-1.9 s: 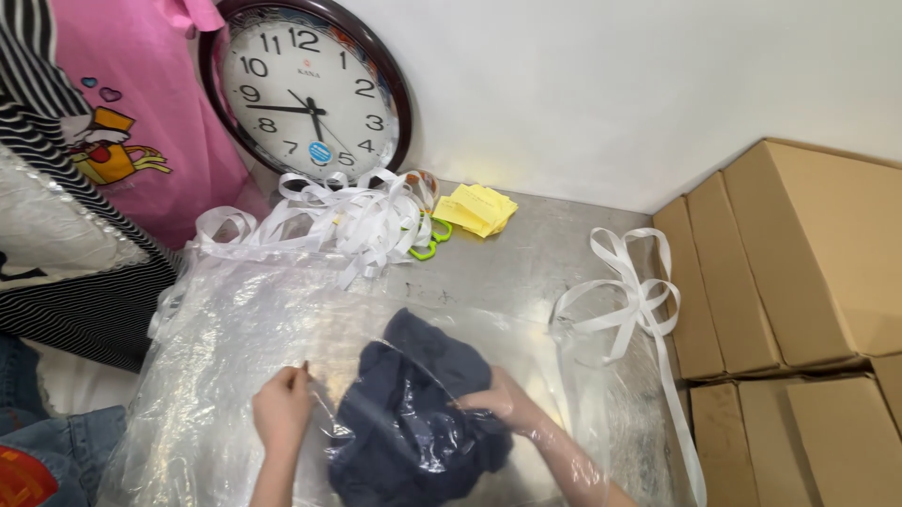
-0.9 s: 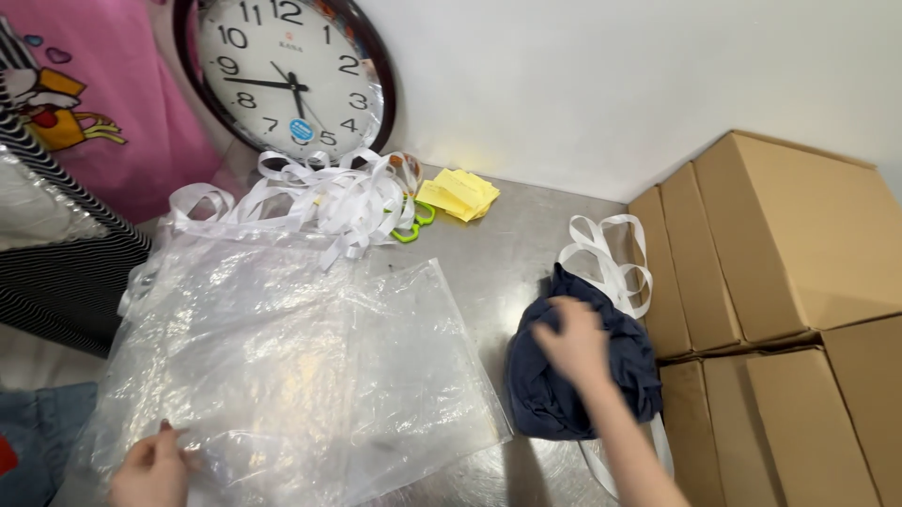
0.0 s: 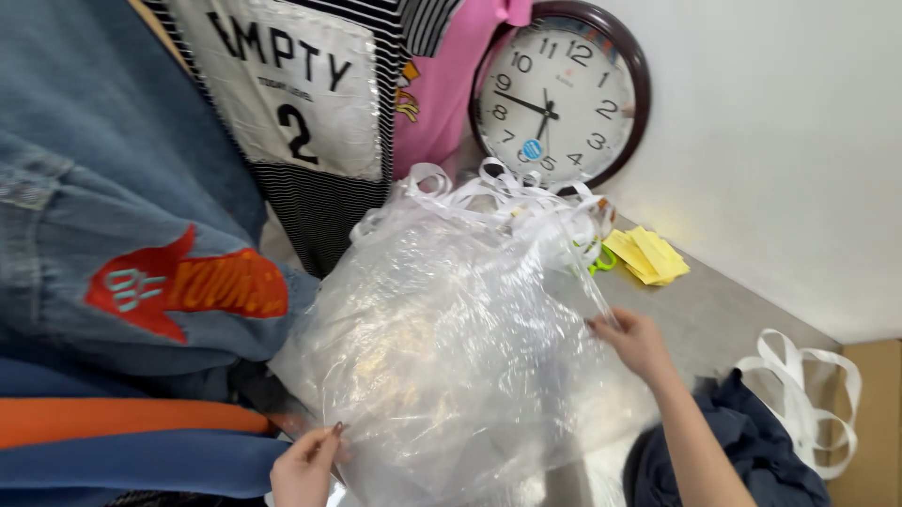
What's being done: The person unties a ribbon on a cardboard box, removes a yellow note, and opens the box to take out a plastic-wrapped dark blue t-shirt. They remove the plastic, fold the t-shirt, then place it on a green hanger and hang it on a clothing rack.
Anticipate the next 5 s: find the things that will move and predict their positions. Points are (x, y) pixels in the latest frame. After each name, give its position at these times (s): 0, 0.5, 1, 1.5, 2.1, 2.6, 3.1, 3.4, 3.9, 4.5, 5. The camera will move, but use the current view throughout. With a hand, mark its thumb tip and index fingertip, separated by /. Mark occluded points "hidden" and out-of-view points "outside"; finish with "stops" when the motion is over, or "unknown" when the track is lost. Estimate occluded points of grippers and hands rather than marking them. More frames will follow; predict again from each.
dark blue t-shirt: (733, 453) (733, 453) (733, 453) (733, 453) (767, 486) (737, 473) (770, 476) (724, 469) (757, 484) (672, 454) (647, 432)
clear plastic bag: (458, 359) (368, 309) (412, 312) (751, 305) stops
left hand: (339, 428)/(343, 442) (338, 425)/(344, 435) (338, 433)/(336, 436) (408, 412)/(386, 380) (678, 483)/(642, 436) (640, 452)/(627, 450) (637, 433)/(636, 434) (595, 426)/(575, 411) (619, 362)/(612, 366) (526, 355)/(490, 341) (512, 361)/(503, 360)
right hand: (593, 323)/(591, 328) (455, 240)/(474, 201) (453, 337)/(490, 302) (563, 379)/(589, 345) outside outside outside outside outside outside (658, 405)/(672, 405)

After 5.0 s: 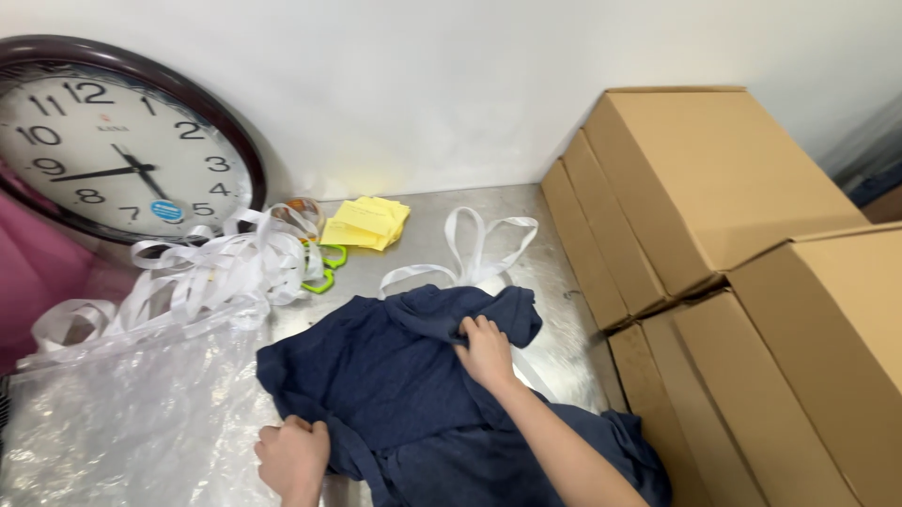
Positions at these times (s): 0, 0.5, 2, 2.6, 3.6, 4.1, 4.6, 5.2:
dark blue t-shirt: (437, 401) (443, 398) (467, 367) (474, 388) (478, 499) (460, 465) (446, 402) (433, 386)
long white ribbon: (475, 256) (475, 256) (475, 256) (475, 256) (475, 256) (475, 256) (528, 275) (445, 163)
left hand: (313, 427)/(308, 430) (333, 400)/(331, 419) (413, 466)/(393, 481) (377, 487)/(373, 477) outside (337, 440)/(309, 430) (307, 370)/(302, 363) (458, 306)/(405, 254)
right hand: (456, 344)/(464, 335) (525, 306)/(528, 307) (583, 394)/(607, 369) (653, 437)/(635, 430) outside (545, 360)/(551, 337) (536, 302)/(538, 307) (458, 115)/(450, 119)

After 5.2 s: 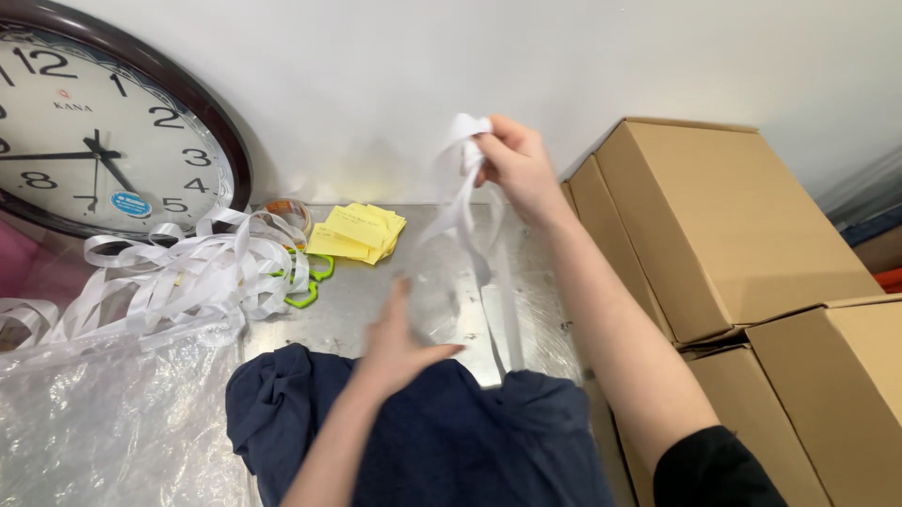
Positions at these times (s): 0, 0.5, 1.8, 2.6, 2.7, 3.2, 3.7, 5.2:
dark blue t-shirt: (430, 444) (430, 444) (430, 444) (430, 444) (430, 444) (418, 434) (424, 438) (432, 410)
long white ribbon: (468, 197) (464, 199) (397, 293) (132, 272) (155, 272) (232, 297) (156, 288) (156, 288)
left hand: (457, 347)/(400, 281) (473, 217)/(473, 239) (399, 332)/(373, 348) (120, 271)/(32, 274) (182, 299)/(68, 286) (317, 330)/(311, 328) (278, 332)/(222, 309) (204, 401)/(196, 381)
right hand: (477, 135)/(468, 138) (515, 233)/(518, 194) (442, 257)/(444, 267) (466, 299)/(467, 270) (479, 324)/(482, 302) (499, 364)/(516, 359) (506, 358)/(523, 356) (547, 328)/(556, 316)

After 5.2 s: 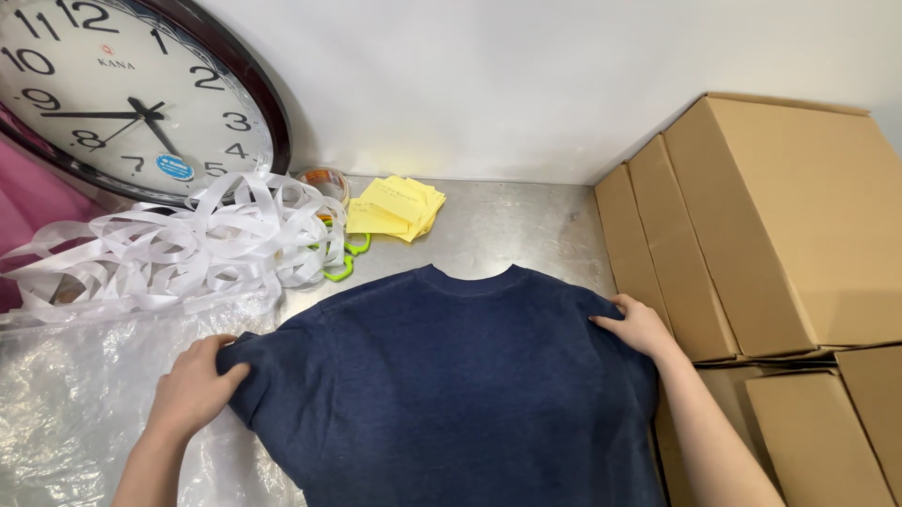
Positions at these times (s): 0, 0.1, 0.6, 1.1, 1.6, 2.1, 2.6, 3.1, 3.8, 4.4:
dark blue t-shirt: (465, 394) (464, 395) (467, 399) (464, 400) (459, 396) (452, 392) (442, 399) (451, 392) (430, 390) (448, 377)
left hand: (242, 364)/(235, 342) (238, 375)/(230, 344) (229, 360)/(217, 382) (231, 398)/(221, 384) (217, 387)/(213, 413) (227, 449)/(220, 399) (223, 410)/(182, 455) (178, 423)/(186, 431) (283, 336)/(267, 324) (321, 316)/(316, 309)
right hand: (592, 319)/(602, 307) (594, 324)/(601, 311) (607, 306)/(605, 305) (609, 302)/(622, 311) (581, 296)/(598, 274) (352, 357)/(357, 308) (351, 356)/(356, 307) unknown

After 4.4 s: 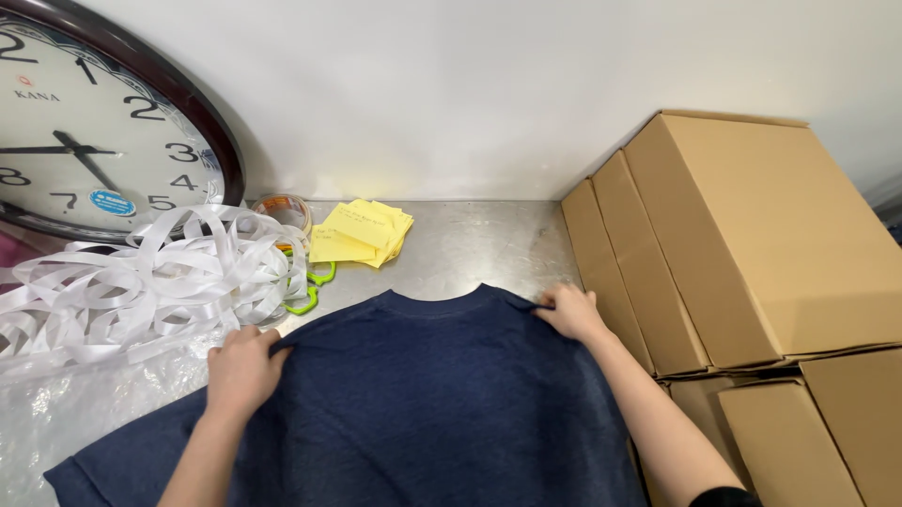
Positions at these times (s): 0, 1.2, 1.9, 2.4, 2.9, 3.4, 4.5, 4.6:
dark blue t-shirt: (423, 408) (397, 393) (394, 403) (396, 403) (392, 409) (391, 410) (393, 407) (385, 400)
left hand: (284, 353)/(278, 346) (323, 369)/(297, 335) stops
right hand: (538, 313)/(542, 311) (529, 323)/(541, 325) (518, 332)/(512, 320) (529, 336)/(532, 342) (514, 373)/(521, 370) (516, 375)/(522, 373) (572, 279)/(580, 263) (520, 298)/(540, 271)

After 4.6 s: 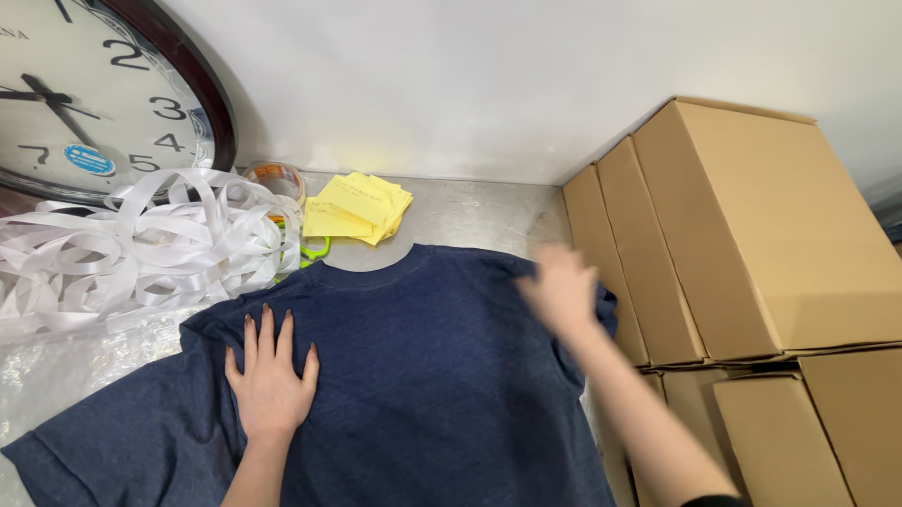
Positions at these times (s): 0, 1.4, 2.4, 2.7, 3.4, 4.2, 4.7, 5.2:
dark blue t-shirt: (388, 387) (388, 387) (379, 378) (382, 430) (370, 459) outside outside outside
left hand: (312, 349)/(289, 314) (244, 361)/(195, 332) (292, 298)/(287, 296) (294, 354)/(285, 342) (420, 475)/(417, 491) outside outside outside
right hand: (519, 282)/(540, 255) (475, 309)/(487, 272) (454, 294)/(459, 284) (482, 393)/(490, 387) outside (364, 414)/(339, 418) (446, 485)/(454, 485) outside

